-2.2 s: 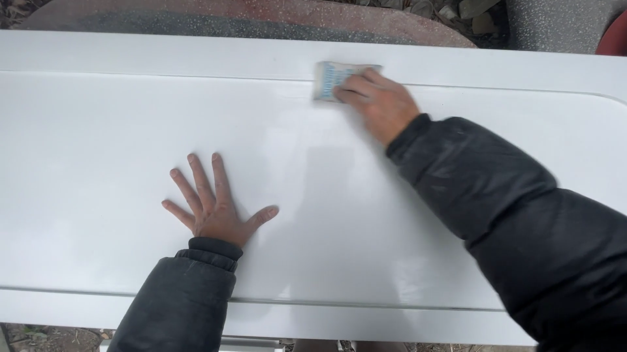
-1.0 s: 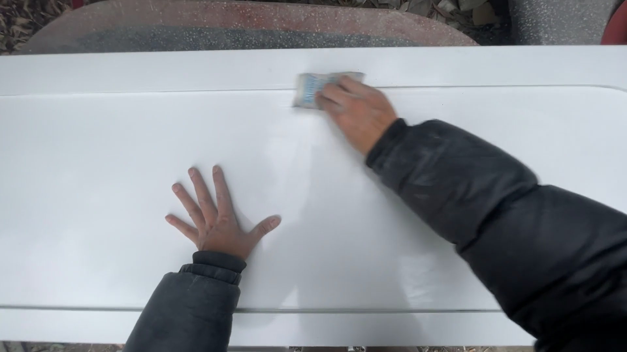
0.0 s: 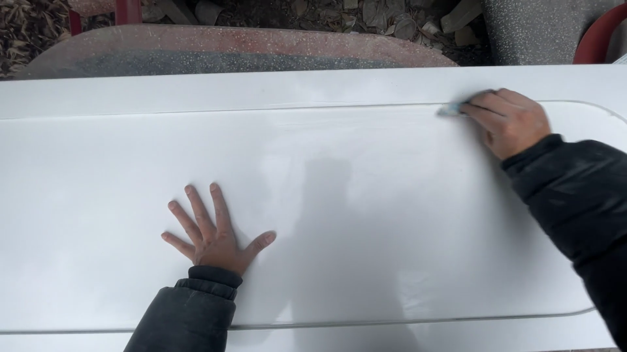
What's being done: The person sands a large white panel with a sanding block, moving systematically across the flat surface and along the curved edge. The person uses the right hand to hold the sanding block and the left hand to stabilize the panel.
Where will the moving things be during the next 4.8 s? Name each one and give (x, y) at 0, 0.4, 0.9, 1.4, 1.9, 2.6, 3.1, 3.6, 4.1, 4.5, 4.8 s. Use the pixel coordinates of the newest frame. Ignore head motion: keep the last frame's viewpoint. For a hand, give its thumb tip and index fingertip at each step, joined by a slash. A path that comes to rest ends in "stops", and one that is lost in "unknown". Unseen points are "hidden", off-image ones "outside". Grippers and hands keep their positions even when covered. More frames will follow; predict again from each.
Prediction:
flexible sanding pad with blue print and red abrasive face: (468, 106) (341, 111) (283, 109) (450, 102) (417, 105) (390, 105) (426, 104) (375, 102) (397, 100) (546, 94) (460, 96)
left hand: (278, 236)/(212, 186) (269, 238)/(206, 187) (269, 236)/(206, 186) (284, 234)/(214, 185) (286, 234)/(214, 185) (284, 233)/(211, 184) (282, 236)/(212, 186) (264, 234)/(199, 183) (258, 234)/(195, 182) stops
right hand: (483, 109)/(460, 105) (347, 118)/(339, 115) (279, 119)/(282, 124) (449, 111)/(441, 106) (432, 119)/(403, 106) (393, 110)/(372, 105) (443, 110)/(417, 104) (382, 111)/(365, 104) (394, 109)/(384, 108) (556, 106)/(532, 97) (463, 99)/(455, 102)

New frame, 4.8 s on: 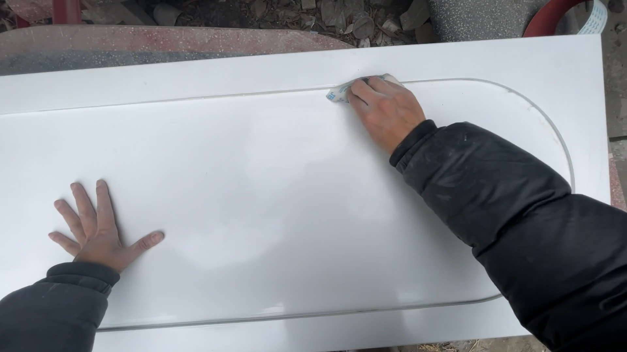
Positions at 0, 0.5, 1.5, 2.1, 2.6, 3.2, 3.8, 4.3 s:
flexible sanding pad with blue print and red abrasive face: (362, 90) (301, 94) (134, 122) (184, 243) (268, 276) (104, 176) (279, 262) (276, 210)
left hand: (163, 234)/(97, 182) (168, 234)/(100, 182) (196, 228)/(113, 180) (199, 286)/(184, 235) (256, 293)/(288, 273) (139, 201)/(142, 176) (273, 279)/(300, 266) (284, 233)/(305, 211)
right hand: (364, 93)/(358, 96) (294, 103)/(293, 105) (138, 141)/(131, 136) (186, 266)/(180, 258) (321, 273)/(316, 250) (367, 300)/(373, 263) (356, 288)/(362, 253) (370, 330)/(375, 284)

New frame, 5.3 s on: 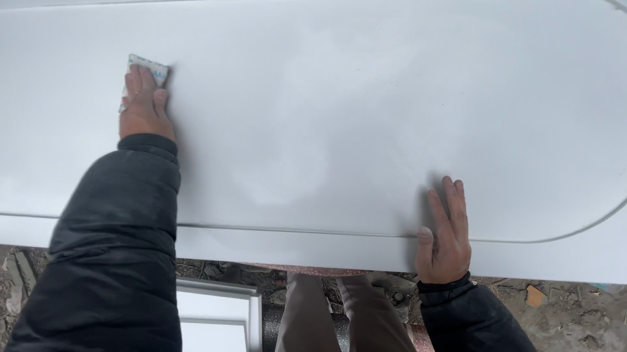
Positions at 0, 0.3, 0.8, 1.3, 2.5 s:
flexible sanding pad with blue print and red abrasive face: (144, 84) (281, 156) (343, 202) (369, 223) (125, 91)
left hand: (162, 93)/(143, 70) (272, 166)/(296, 148) (349, 225)/(361, 197) (375, 243)/(383, 231) (158, 116)/(86, 63)
right hand: (427, 230)/(429, 193) (453, 241)/(464, 210) (410, 231)/(415, 197) (381, 225)/(389, 188) (278, 173)/(279, 144)

